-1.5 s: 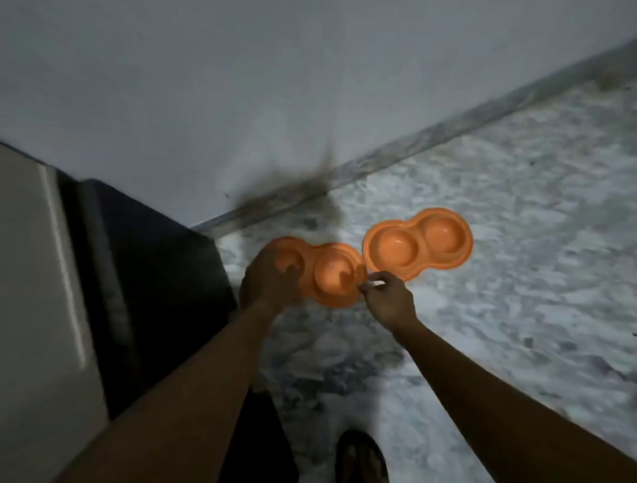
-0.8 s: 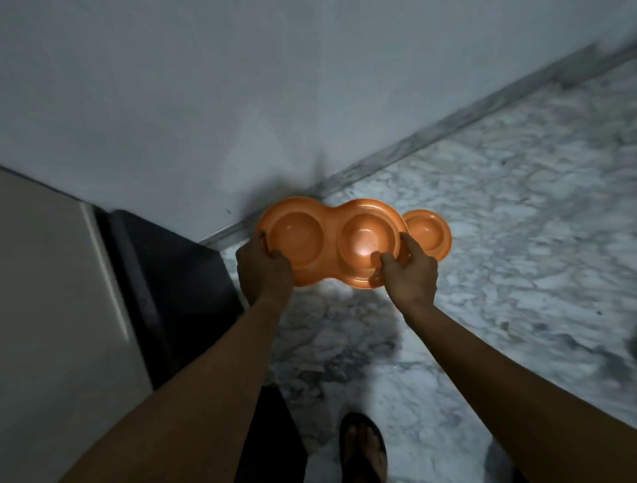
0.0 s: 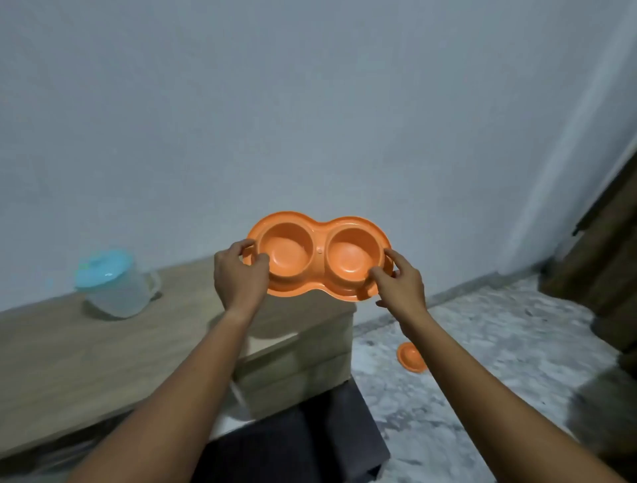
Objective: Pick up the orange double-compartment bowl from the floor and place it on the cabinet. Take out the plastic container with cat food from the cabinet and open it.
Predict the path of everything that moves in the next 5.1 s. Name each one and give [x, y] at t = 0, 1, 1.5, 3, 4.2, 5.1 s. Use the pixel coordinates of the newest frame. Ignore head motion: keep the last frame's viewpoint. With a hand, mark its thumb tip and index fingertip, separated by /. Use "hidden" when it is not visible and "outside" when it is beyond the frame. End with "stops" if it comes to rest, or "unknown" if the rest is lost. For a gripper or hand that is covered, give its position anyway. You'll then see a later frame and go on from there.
orange double pet bowl: [318, 256] [35, 376] stops
left hand: [263, 255]/[255, 240] outside outside outside outside outside
right hand: [371, 268]/[381, 248] [75, 361]/[106, 340] [70, 357]/[103, 344] outside outside outside

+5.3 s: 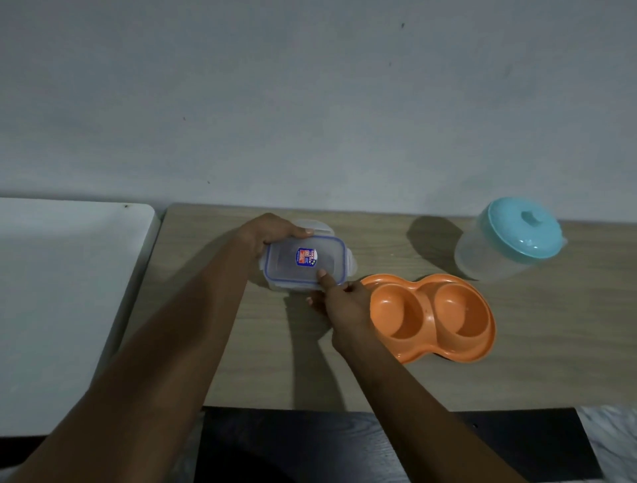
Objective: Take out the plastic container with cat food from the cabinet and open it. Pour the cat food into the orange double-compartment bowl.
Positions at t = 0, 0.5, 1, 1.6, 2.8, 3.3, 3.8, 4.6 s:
clear plastic cat food container: [306, 271] [307, 270] [308, 276] [308, 276] [451, 285] [464, 299] [469, 305] [463, 305]
clear lid with blue seal: [307, 258] [306, 256] [309, 256] [299, 334] [288, 335] stops
left hand: [315, 237]/[305, 244] [315, 236]/[304, 236] [319, 236]/[309, 233] [285, 388]/[291, 377] [383, 318]/[360, 325] [384, 315]/[354, 317] stops
right hand: [320, 271]/[331, 285] [318, 271]/[320, 289] [320, 282]/[325, 298] [332, 333]/[331, 318] [477, 305]/[485, 259] [479, 316]/[498, 249] [484, 323]/[501, 253] [473, 323]/[491, 254]

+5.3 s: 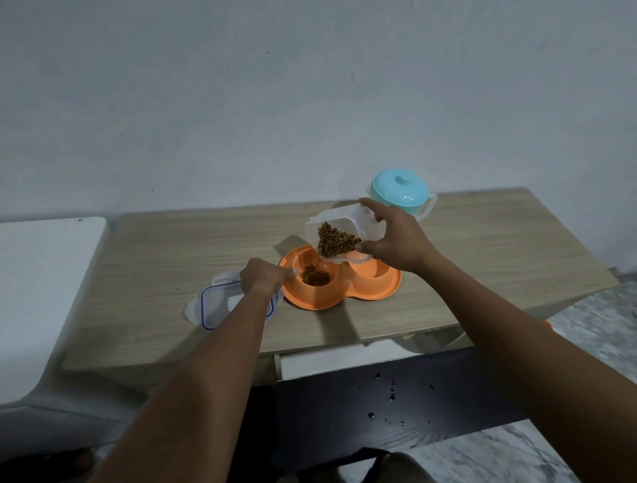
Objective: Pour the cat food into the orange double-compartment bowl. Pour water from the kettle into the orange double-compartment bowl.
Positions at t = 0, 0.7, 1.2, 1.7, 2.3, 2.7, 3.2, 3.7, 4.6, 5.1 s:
orange double pet bowl: [341, 280] [342, 279] [341, 278] [339, 272] [341, 270] [358, 271] [374, 270] stops
clear plastic cat food container: [343, 233] [342, 232] [341, 233] [305, 219] [299, 221] stops
plastic pitcher with blue lid: [400, 195] [400, 195] [400, 195] [400, 195] [400, 195] [400, 195] [405, 199] [429, 201] [444, 219] [448, 217]
left hand: [301, 269]/[281, 279] [301, 268]/[281, 279] [302, 267]/[281, 279] [300, 267]/[284, 279] [297, 270]/[288, 279] [308, 271]/[299, 274] [373, 280]/[319, 245] [361, 285]/[318, 247] stops
right hand: [356, 248]/[363, 198] [354, 247]/[361, 196] [357, 245]/[363, 199] [327, 226]/[331, 209] [328, 216]/[333, 210] [417, 172]/[420, 164] [416, 181]/[415, 202] [419, 179]/[446, 188] [415, 212]/[448, 201] [418, 210]/[451, 199]

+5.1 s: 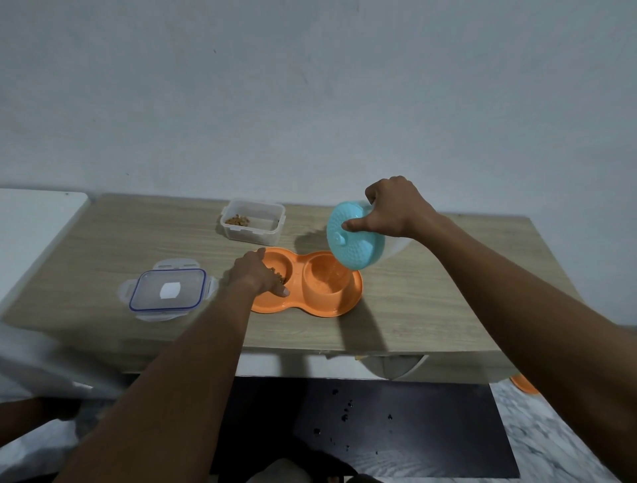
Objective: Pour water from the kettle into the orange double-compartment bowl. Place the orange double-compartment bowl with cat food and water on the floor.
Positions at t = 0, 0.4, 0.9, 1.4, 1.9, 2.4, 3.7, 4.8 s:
orange double pet bowl: [301, 283] [301, 283] [301, 282] [301, 282] [301, 282] [303, 281] [339, 274] outside
plastic pitcher with blue lid: [364, 234] [364, 233] [364, 230] [363, 231] [365, 234] [360, 228] [332, 207] [332, 207]
left hand: [288, 294]/[260, 250] [288, 294]/[260, 249] [287, 294]/[259, 249] [288, 296]/[259, 249] [287, 295]/[259, 249] [288, 295]/[261, 249] [291, 259]/[283, 244] outside
right hand: [344, 223]/[379, 216] [343, 222]/[379, 214] [342, 221]/[377, 211] [342, 221]/[378, 211] [343, 223]/[380, 214] [361, 201]/[394, 215] [396, 277]/[397, 278] outside

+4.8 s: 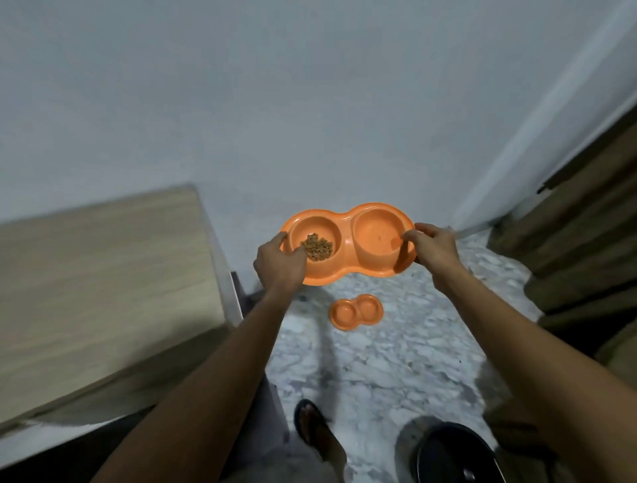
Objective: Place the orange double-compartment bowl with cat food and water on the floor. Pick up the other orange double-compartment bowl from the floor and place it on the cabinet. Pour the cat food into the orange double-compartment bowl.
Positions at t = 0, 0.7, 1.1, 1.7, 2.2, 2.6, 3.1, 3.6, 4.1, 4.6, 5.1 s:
orange double pet bowl: [347, 243] [303, 317] [301, 321] [301, 324] [301, 324] [301, 324] [301, 324] [301, 324] hidden hidden hidden
orange double pet bowl: [356, 312] [356, 312] [356, 312] [357, 313] [370, 288] [365, 236] [49, 267] outside outside outside outside
left hand: [299, 248]/[288, 232] [285, 327]/[282, 322] [286, 326]/[283, 326] [347, 319]/[335, 313] [352, 293]/[340, 284] [328, 247]/[308, 225] outside outside outside outside outside
right hand: [403, 236]/[409, 229] [322, 312]/[327, 307] [320, 313]/[325, 307] [376, 312]/[382, 311] [396, 291]/[400, 289] [415, 243]/[421, 234] [157, 246]/[192, 218] outside outside outside outside

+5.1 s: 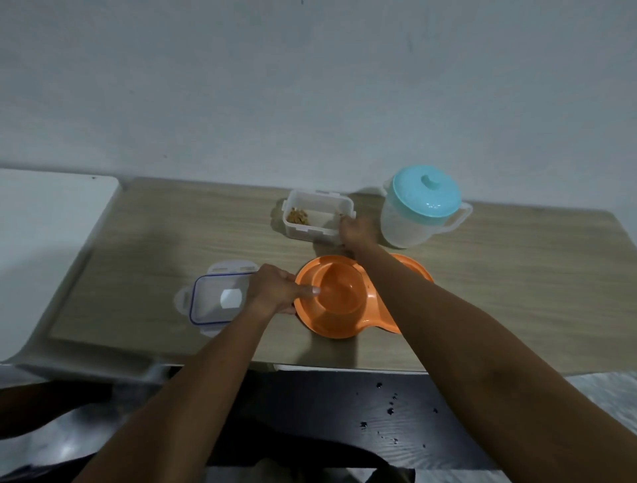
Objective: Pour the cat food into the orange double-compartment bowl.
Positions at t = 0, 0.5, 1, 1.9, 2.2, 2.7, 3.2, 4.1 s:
clear plastic cat food container: [318, 216] [360, 227] [373, 240] [369, 250] stops
right hand: [345, 214]/[346, 226] [383, 230]/[382, 219] [390, 258]/[395, 224] [377, 269]/[389, 226] [381, 268]/[390, 229] [381, 264]/[390, 228] [380, 264]/[390, 227] [385, 261]/[392, 228]

